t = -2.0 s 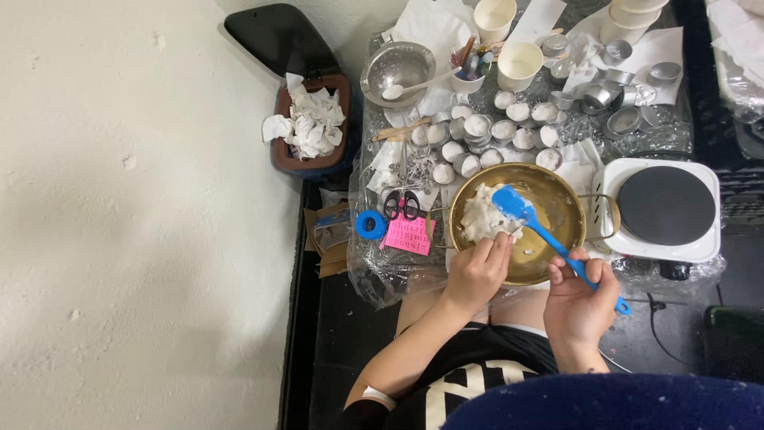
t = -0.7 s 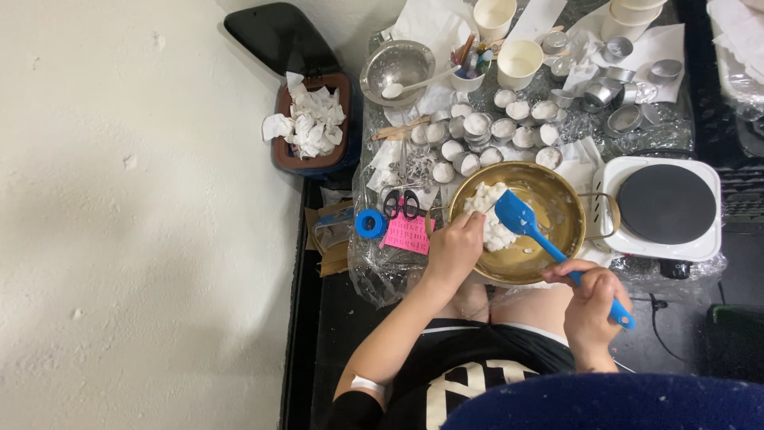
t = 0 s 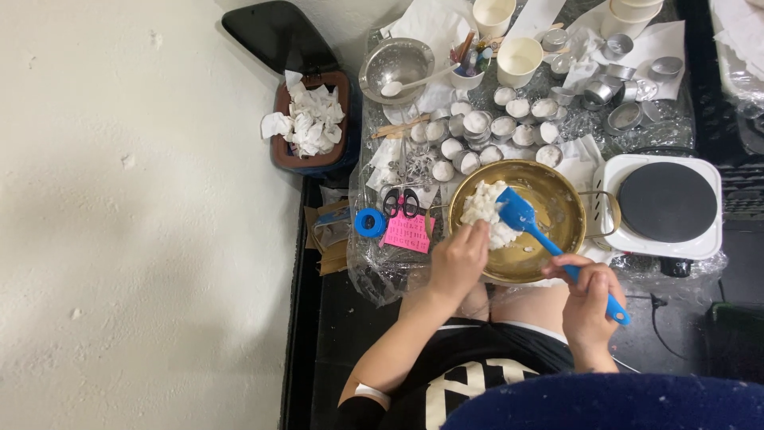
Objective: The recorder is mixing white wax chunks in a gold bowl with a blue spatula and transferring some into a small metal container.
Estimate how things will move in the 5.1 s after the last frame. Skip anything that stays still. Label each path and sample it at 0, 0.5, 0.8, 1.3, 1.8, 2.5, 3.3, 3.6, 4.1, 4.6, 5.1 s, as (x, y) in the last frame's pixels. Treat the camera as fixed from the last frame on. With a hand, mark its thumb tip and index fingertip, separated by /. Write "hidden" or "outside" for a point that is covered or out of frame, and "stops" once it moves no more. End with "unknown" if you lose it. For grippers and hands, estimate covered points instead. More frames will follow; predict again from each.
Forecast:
blue spatula: (553, 248) (556, 254) (552, 256) (554, 250) (546, 251) (542, 258) (532, 258) (543, 255) (535, 261) (530, 259) (563, 264)
left hand: (491, 230)/(488, 226) (504, 242)/(501, 239) (501, 241)/(497, 236) (487, 234)/(483, 229) (474, 223)/(473, 219) (482, 219)/(480, 212) (484, 229)/(481, 225) (468, 217)/(464, 212) (477, 217)/(474, 211) (502, 246)/(496, 242) (470, 223)/(473, 210)
right hand: (602, 273)/(581, 287) (586, 289)/(578, 293) (589, 292)/(578, 297) (593, 285)/(583, 291) (585, 281)/(574, 290) (561, 292)/(571, 287) (544, 313)/(524, 308) (553, 315)/(532, 310) (545, 332)/(524, 325) (546, 332)/(524, 321) (575, 310)/(560, 307)

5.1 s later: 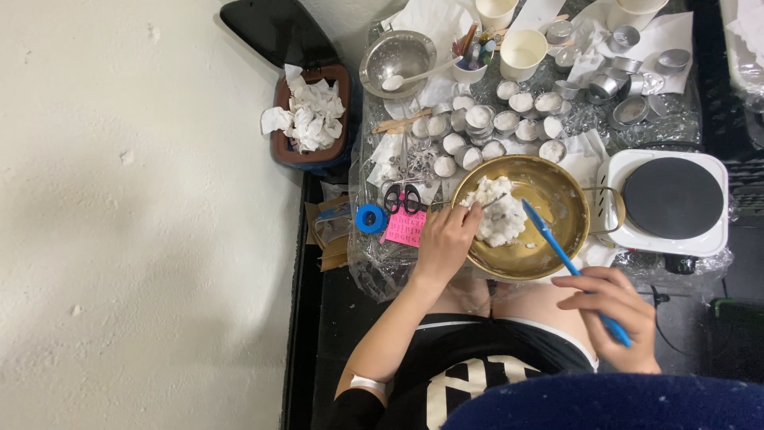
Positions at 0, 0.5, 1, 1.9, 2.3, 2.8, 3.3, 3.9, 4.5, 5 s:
blue spatula: (567, 260) (542, 272) (518, 263) (511, 264) (546, 250) (521, 259) (618, 237) (596, 199) (589, 184) (600, 208)
small metal palette knife: (488, 203) (487, 215) (484, 217) (487, 215) (486, 213) (482, 214) hidden hidden (429, 173) (429, 173)
left hand: (473, 219)/(476, 206) (474, 228)/(481, 214) (477, 224)/(473, 221) (470, 227)/(467, 225) (470, 227)/(467, 224) (469, 226)/(470, 221) (422, 196)/(419, 190) (434, 209)/(442, 198) (451, 215)/(439, 216) (451, 218)/(438, 214)
right hand: (580, 307)/(564, 304) (558, 319)/(547, 317) (527, 315)/(522, 309) (515, 313)/(512, 309) (548, 290)/(540, 293) (527, 304)/(521, 304) (641, 240)/(651, 236) (602, 212)/(602, 195) (582, 198)/(578, 181) (588, 217)/(598, 210)

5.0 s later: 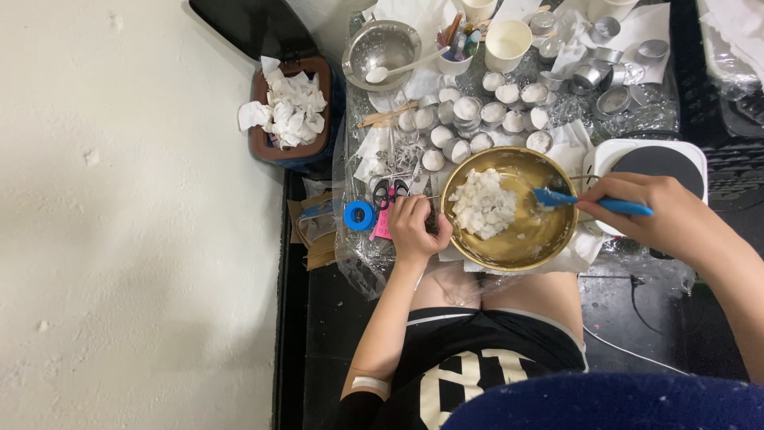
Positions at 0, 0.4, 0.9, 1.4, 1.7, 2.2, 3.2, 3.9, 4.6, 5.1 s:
blue spatula: (591, 203) (589, 202) (581, 213) (583, 214) (574, 221) (559, 239) (539, 239) (553, 230) (556, 234) (614, 221)
right hand: (579, 213)/(589, 205) (580, 209)/(584, 200) (571, 203)/(580, 208) (579, 197)/(581, 204) (562, 203)/(573, 208) (556, 212)/(568, 229) (544, 224)/(543, 238) (562, 214)/(553, 226) (571, 215)/(559, 227) (638, 192)/(611, 218)

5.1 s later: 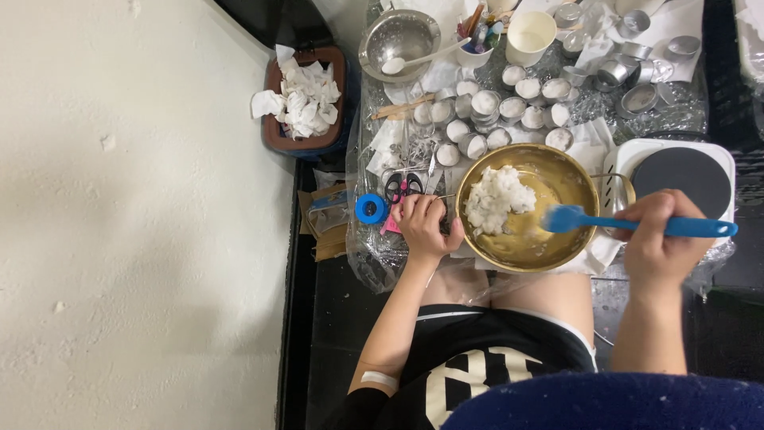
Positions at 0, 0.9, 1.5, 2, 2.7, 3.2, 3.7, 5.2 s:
blue spatula: (630, 223) (563, 194) (618, 199) (533, 246) (629, 208) (542, 251) (546, 222) (579, 212)
right hand: (657, 195)/(627, 220) (565, 185)/(566, 189) (606, 186)/(602, 193) (531, 243)/(534, 238) (638, 181)/(624, 202) (541, 242)/(547, 255) (543, 213)/(550, 226) (580, 191)/(566, 210)

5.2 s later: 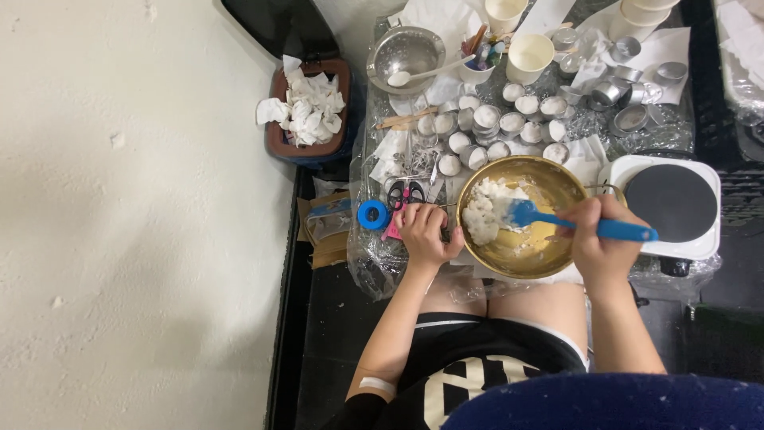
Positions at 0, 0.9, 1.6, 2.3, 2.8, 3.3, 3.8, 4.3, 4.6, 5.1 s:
blue spatula: (575, 223) (563, 221) (568, 219) (593, 251) (534, 235) (575, 224) (548, 238) (596, 240) (583, 253) (584, 247)
white wax chunks: (489, 210) (489, 213) (490, 213) (492, 215) (488, 212) (494, 214) (495, 214) (509, 216) stops
left hand: (460, 224)/(443, 223) (461, 225)/(442, 227) (461, 226)/(442, 228) (460, 225)/(443, 223) (460, 225)/(442, 225) (460, 227)/(443, 223) (460, 226)/(443, 224) (476, 210)/(452, 182) (612, 123)/(604, 92) (610, 109)/(592, 88)
right hand: (577, 202)/(562, 221) (569, 195)/(560, 212) (579, 193)/(572, 208) (599, 227)/(590, 242) (538, 219)/(542, 228) (567, 205)/(561, 217) (541, 234)/(544, 239) (610, 240)/(600, 233) (596, 255)/(588, 249) (595, 250)/(585, 245)

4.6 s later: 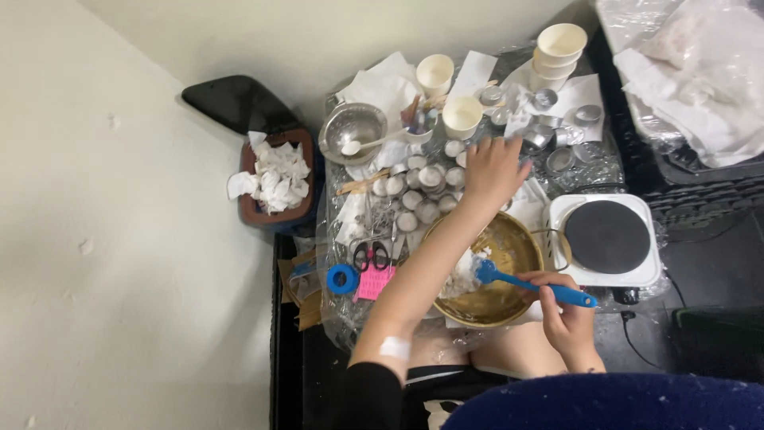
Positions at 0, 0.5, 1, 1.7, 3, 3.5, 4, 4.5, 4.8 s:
blue spatula: (532, 287) (532, 280) (538, 282) (524, 273) (552, 297) (567, 294) (535, 315) (569, 306) (578, 300)
small metal tealight tin: hidden (525, 137) (509, 159) (403, 269) (451, 273) (453, 268) (454, 265) (450, 268) (438, 278)
white wax chunks: (463, 272) (463, 272) (463, 272) (450, 265) stops
left hand: (533, 165)/(520, 139) (532, 150)/(514, 134) (517, 172)/(510, 143) (412, 280)/(399, 259) (459, 290)/(438, 266) (462, 286)/(439, 265) (456, 283)/(446, 259) (452, 284)/(440, 258) (452, 294)/(426, 260)
right hand: (543, 286)/(536, 282) (542, 281)/(533, 278) (550, 282)/(543, 277) (545, 272)/(538, 269) (589, 314)/(584, 305) (611, 311)/(600, 310) (586, 357)/(571, 348) (655, 373)/(601, 345) (671, 363)/(610, 335)

